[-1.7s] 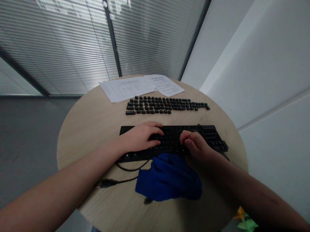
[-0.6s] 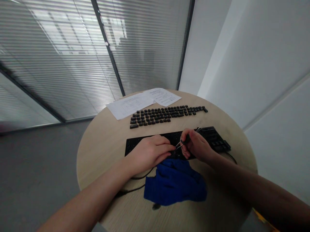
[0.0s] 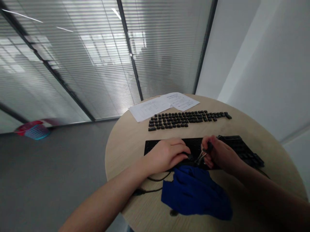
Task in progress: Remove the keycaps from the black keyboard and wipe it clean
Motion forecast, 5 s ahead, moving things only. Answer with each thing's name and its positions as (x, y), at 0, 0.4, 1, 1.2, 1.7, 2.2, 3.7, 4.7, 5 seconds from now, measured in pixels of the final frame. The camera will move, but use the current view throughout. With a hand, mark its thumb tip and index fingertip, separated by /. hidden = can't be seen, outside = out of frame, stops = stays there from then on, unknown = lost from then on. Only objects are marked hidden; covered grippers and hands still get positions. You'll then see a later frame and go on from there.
wire keycap puller: (208, 148) (216, 148) (208, 152) (207, 152) (212, 139) (192, 153) (202, 147) (212, 136) (205, 141)
small black keycap: (191, 158) (188, 151) (194, 153) (193, 157) hidden hidden (186, 144) (183, 139) (186, 142)
left hand: (188, 156)/(191, 154) (186, 150)/(189, 148) (189, 155)/(193, 151) (190, 157)/(194, 154) (180, 142)/(182, 142) (173, 137)/(176, 137) (187, 147)/(185, 153) (183, 140)/(182, 146) (184, 143)/(183, 150)
right hand: (209, 135)/(205, 148) (213, 136)/(206, 142) (195, 155)/(190, 150) (193, 157)/(190, 154) (200, 142)/(200, 144) (187, 158)/(181, 154) (190, 149)/(183, 132) (197, 136)/(191, 134) (193, 142)/(186, 139)

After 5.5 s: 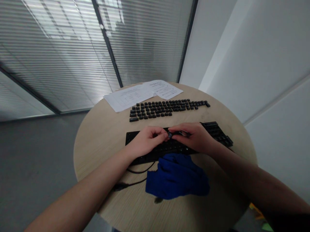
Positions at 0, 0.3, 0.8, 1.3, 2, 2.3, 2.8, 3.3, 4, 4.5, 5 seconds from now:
wire keycap puller: (185, 134) (185, 134) (184, 133) (182, 135) (181, 134) (185, 120) hidden hidden (192, 117) (184, 123) (191, 123)
small black keycap: (170, 135) (169, 135) (169, 133) (170, 134) (167, 135) (174, 120) (171, 114) stops
left hand: (168, 135)/(167, 142) (167, 134)/(167, 141) (168, 134)/(168, 139) (169, 136)/(171, 137) (169, 134)/(169, 138) (160, 129)/(162, 127) (154, 130)/(157, 130) (153, 128)/(156, 129) (149, 127)/(148, 132) (150, 134)/(148, 135) (152, 131)/(150, 133)
right hand: (173, 136)/(168, 132) (173, 137)/(168, 133) (171, 137)/(170, 134) (170, 137)/(176, 138) (172, 136)/(168, 132) (178, 122)/(176, 119) (175, 115)/(174, 113) (177, 112)/(174, 108) (195, 112)/(188, 116) (181, 123)/(177, 121) (189, 123)/(187, 124)

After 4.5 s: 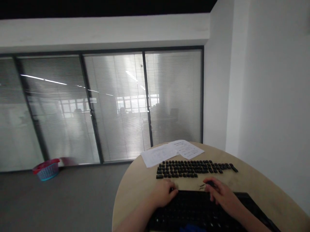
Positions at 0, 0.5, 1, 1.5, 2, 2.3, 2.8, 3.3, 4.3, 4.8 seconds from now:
wire keycap puller: (210, 185) (215, 185) (226, 193) (219, 194) (220, 205) (222, 210) (222, 198) (220, 189) (208, 189) (211, 196)
small black keycap: hidden hidden hidden hidden hidden hidden (209, 201) (202, 191) (195, 199) (195, 197)
left hand: (177, 192)/(175, 194) (179, 189)/(177, 192) (178, 188)/(180, 188) (184, 201)/(188, 190) (184, 203)/(188, 190) (184, 203)/(188, 190) (184, 202)/(188, 189) (185, 202)/(189, 190) (194, 203)/(198, 202) (192, 200)/(197, 196)
right hand: (206, 184)/(203, 183) (213, 185)/(213, 187) (218, 199)/(220, 200) (212, 199)/(218, 205) (213, 214)/(219, 216) (212, 217)/(219, 219) (214, 204)/(219, 207) (217, 191)/(219, 195) (207, 180)/(207, 195) (205, 187)/(198, 190)

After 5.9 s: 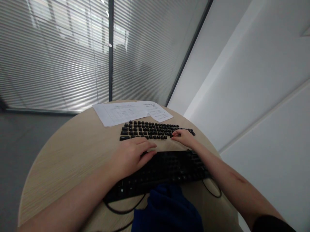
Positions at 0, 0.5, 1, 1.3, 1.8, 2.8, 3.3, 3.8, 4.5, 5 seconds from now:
wire keycap puller: (177, 134) (175, 135) (207, 144) (199, 154) (199, 159) (197, 161) (198, 165) stops
left hand: (155, 150)/(155, 148) (154, 150)/(155, 146) (155, 156)/(156, 153) (156, 169)/(162, 159) (156, 174)/(163, 162) stops
right hand: (172, 138)/(172, 136) (170, 139)/(169, 137) (206, 132)/(196, 139) (201, 153)/(195, 153) (200, 156)/(194, 164) (195, 159)/(192, 165) (193, 168)/(192, 171) (192, 170)/(192, 173) (200, 164)/(194, 169) (200, 161)/(196, 168)

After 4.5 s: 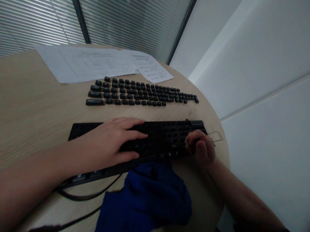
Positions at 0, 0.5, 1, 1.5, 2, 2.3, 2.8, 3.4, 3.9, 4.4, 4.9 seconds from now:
wire keycap puller: (197, 142) (195, 142) (195, 139) (193, 143) (196, 147) (205, 144) (206, 142) (195, 145) stops
long black keycap: hidden (173, 149) (173, 149) (173, 149) (175, 148) (174, 147) (177, 146) (180, 144) (180, 146) (178, 144) (178, 144)
left hand: (136, 153)/(147, 137) (137, 153)/(147, 137) (137, 153)/(146, 137) (169, 156)/(166, 129) (173, 156)/(168, 129) (172, 157)/(168, 129) (171, 148)/(168, 145) (170, 146)/(167, 146) (168, 148)/(171, 147) (167, 143)/(171, 142) (157, 140)/(160, 126)
right hand: (197, 142)/(188, 146) (199, 139)/(191, 145) (190, 133)/(187, 143) (184, 141)/(181, 146) (189, 141)/(186, 147) (195, 138)/(190, 146) (196, 138)/(193, 139) (184, 145)/(186, 143) (183, 149)/(185, 145) (181, 148)/(183, 143) (181, 147)/(185, 144)

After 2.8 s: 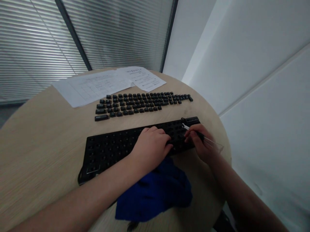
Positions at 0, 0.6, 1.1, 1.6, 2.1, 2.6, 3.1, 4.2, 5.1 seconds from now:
wire keycap puller: (200, 135) (191, 140) (192, 142) (190, 141) (190, 142) (192, 142) (190, 141) (192, 138) (180, 110)
long black keycap: (173, 142) (176, 140) (176, 142) (175, 141) (175, 141) (175, 142) (173, 141) (176, 137) (171, 109)
left hand: (171, 145)/(168, 143) (170, 144)/(167, 144) (168, 147)/(170, 145) (166, 142)/(170, 141) (157, 141)/(159, 128) (158, 142)/(157, 134) (162, 142)/(166, 140) (163, 147)/(169, 148) (149, 142)/(149, 143)
right hand: (190, 133)/(188, 135) (181, 141)/(183, 139) (182, 145)/(182, 141) (180, 144)/(181, 140) (180, 144)/(183, 140) (181, 144)/(186, 140) (180, 143)/(184, 138) (182, 140)/(187, 136) (177, 110)/(176, 109)

